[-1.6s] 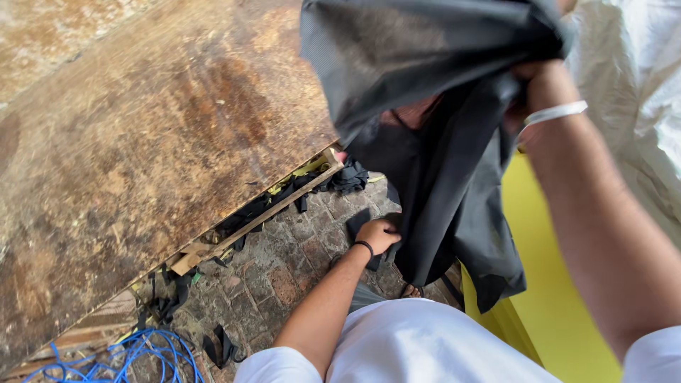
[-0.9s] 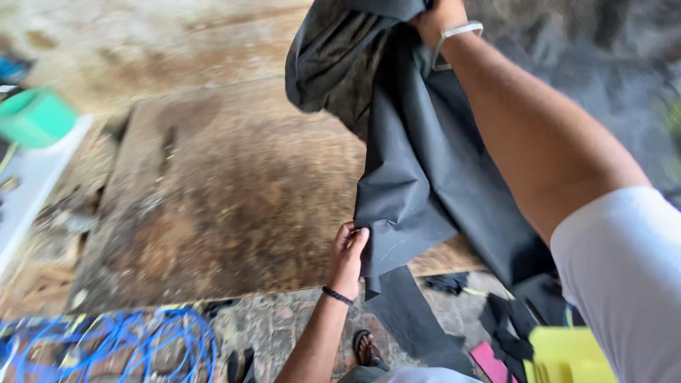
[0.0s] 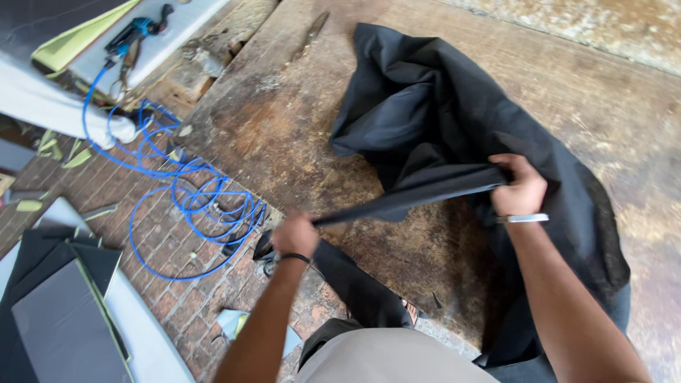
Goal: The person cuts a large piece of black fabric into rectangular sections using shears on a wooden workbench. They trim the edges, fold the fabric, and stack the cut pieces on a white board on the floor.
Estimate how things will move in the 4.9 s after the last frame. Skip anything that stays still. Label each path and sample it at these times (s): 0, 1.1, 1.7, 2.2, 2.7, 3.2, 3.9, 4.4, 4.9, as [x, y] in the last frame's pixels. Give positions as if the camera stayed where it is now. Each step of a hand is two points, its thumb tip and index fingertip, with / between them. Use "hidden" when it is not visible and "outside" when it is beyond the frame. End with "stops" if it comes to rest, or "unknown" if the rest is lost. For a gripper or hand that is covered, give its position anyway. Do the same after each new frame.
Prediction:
large black fabric sheet: [479, 149] [419, 109] [410, 104] [433, 153] [474, 192] [475, 184] [465, 161] stops
large metal shears: [310, 39] [310, 39] [348, 34] [310, 169] [268, 226] [273, 191] [252, 102] [249, 74] [255, 53]
left hand: [308, 225]/[314, 220] [241, 130]/[239, 104] [253, 132]/[251, 104] [234, 125]/[239, 100] [283, 163]/[285, 159] [274, 158]/[278, 160] [262, 114]/[262, 122] [267, 101]/[265, 99] [269, 82]/[275, 84]
right hand: [492, 174]/[494, 157] [300, 76]/[308, 67] [339, 63]/[354, 60] [296, 196]/[299, 206] [252, 250]/[253, 264] [265, 210]/[263, 227] [246, 134]/[266, 147] [245, 112]/[264, 126] [252, 96]/[274, 109]

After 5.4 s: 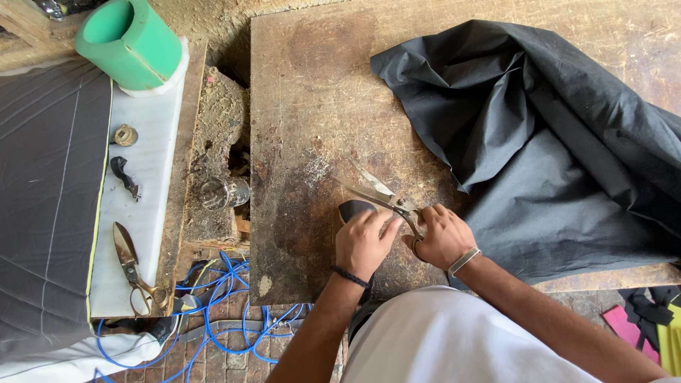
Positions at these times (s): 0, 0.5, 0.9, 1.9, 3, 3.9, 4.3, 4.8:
large black fabric sheet: [537, 149] [537, 149] [537, 149] [550, 156] [479, 227] [625, 379] outside outside
black fabric strip: [354, 215] [316, 258] stops
large metal shears: [394, 202] [386, 204] [380, 204] [356, 176] stops
left hand: [400, 218]/[389, 214] [387, 200]/[397, 193] [388, 207]/[388, 207] [366, 223]/[364, 212] [434, 233]/[439, 226] outside outside outside
right hand: [402, 239]/[423, 224] [405, 237]/[417, 214] [404, 240]/[416, 219] [475, 162]/[526, 119] [533, 274]/[555, 272] outside outside outside

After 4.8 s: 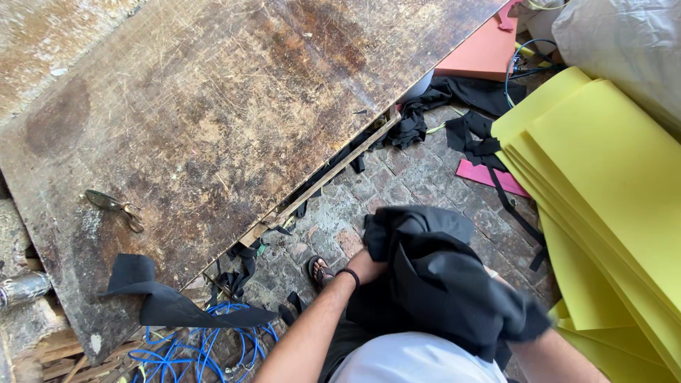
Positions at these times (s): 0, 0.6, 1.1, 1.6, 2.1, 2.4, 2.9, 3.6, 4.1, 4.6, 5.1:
large black fabric sheet: [436, 282] [430, 226] hidden hidden hidden hidden hidden hidden hidden hidden hidden
black fabric strip: [160, 301] [160, 301] [160, 301] [160, 301] [153, 302] [157, 303] [212, 233] [430, 236] [536, 233] [562, 198] outside
left hand: [391, 261]/[384, 251] [304, 305]/[301, 293] [319, 295]/[316, 284] [292, 255]/[283, 246] [188, 288]/[152, 311] [157, 310]/[143, 321] [147, 214]/[154, 213] [422, 252]/[445, 223] [527, 253]/[614, 186] [594, 178]/[628, 180] [616, 213]/[612, 204]
right hand: [473, 267]/[462, 272] [432, 213]/[430, 219] [426, 252]/[426, 254] [434, 228]/[433, 232] [319, 242]/[318, 242] [255, 266]/[255, 265] [227, 263]/[238, 252] [437, 242]/[429, 233] [548, 232]/[575, 238] [598, 172]/[621, 167] [465, 280]/[468, 290]

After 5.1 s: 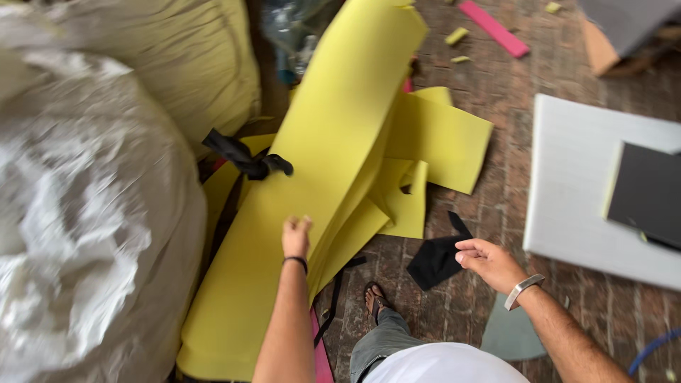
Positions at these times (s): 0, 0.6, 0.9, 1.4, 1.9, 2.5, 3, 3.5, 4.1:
grey and black foam-backed panel: [654, 191] [654, 191] [654, 191] [654, 191] [654, 191] [654, 191] [654, 191] outside outside
left hand: [308, 218]/[298, 221] [477, 242]/[474, 243] [517, 228]/[512, 229] [556, 156]/[549, 159] [611, 104]/[603, 107] [658, 104]/[645, 105] outside/[679, 91] outside outside
right hand: [456, 259]/[453, 248] [587, 359]/[586, 346] [626, 336]/[619, 326] outside/[679, 230] outside outside outside outside/[674, 112] outside

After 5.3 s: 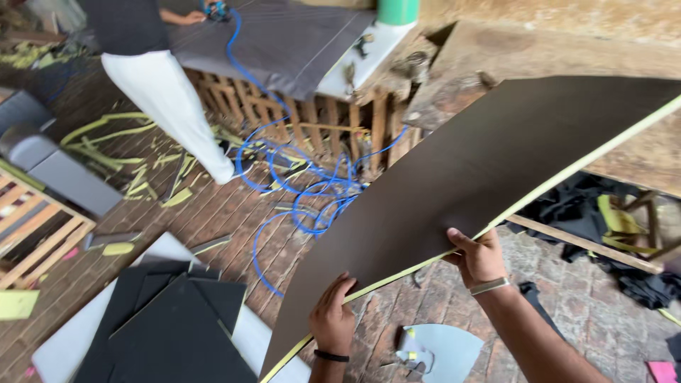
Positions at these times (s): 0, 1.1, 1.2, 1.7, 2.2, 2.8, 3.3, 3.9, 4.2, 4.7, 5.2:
grey and black foam-backed panel: [447, 186] outside outside [662, 176] stops
grey and black foam-backed panel: [176, 340] [176, 340] [176, 340] [176, 340] [176, 340] [176, 340] [176, 340] [176, 340] [172, 280] [150, 278] [217, 230]
left hand: [338, 297]/[348, 277] [621, 115]/[649, 106] [605, 119]/[628, 113] [529, 187]/[537, 178] [440, 221]/[429, 218] [357, 278]/[347, 282] [289, 325]/[282, 331] [235, 332]/[234, 334] [213, 352]/[214, 352] [218, 356]/[219, 357] [300, 306]/[300, 310]
right hand: [450, 229]/[456, 215] outside outside [656, 229]/[631, 248] [521, 146]/[513, 157] [380, 192]/[378, 199] [297, 235]/[298, 239] [257, 284]/[261, 286] [232, 300]/[239, 290] [207, 285]/[222, 283] [243, 231]/[250, 227]

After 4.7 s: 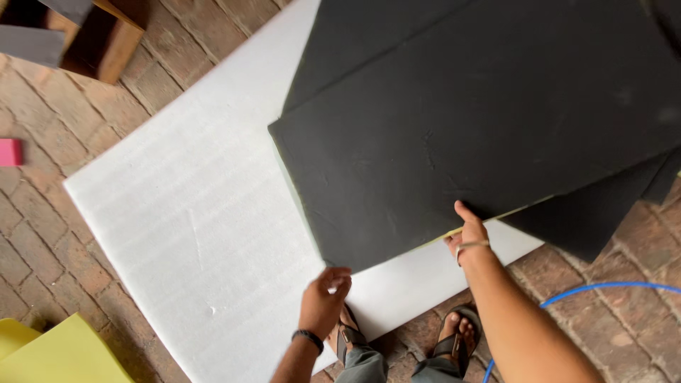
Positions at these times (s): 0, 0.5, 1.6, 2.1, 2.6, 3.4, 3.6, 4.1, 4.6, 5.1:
grey and black foam-backed panel: [468, 122] [616, 330] hidden hidden hidden outside outside outside hidden hidden
left hand: [350, 285]/[350, 278] outside unknown
right hand: [457, 204]/[461, 215] [590, 322]/[600, 326] unknown

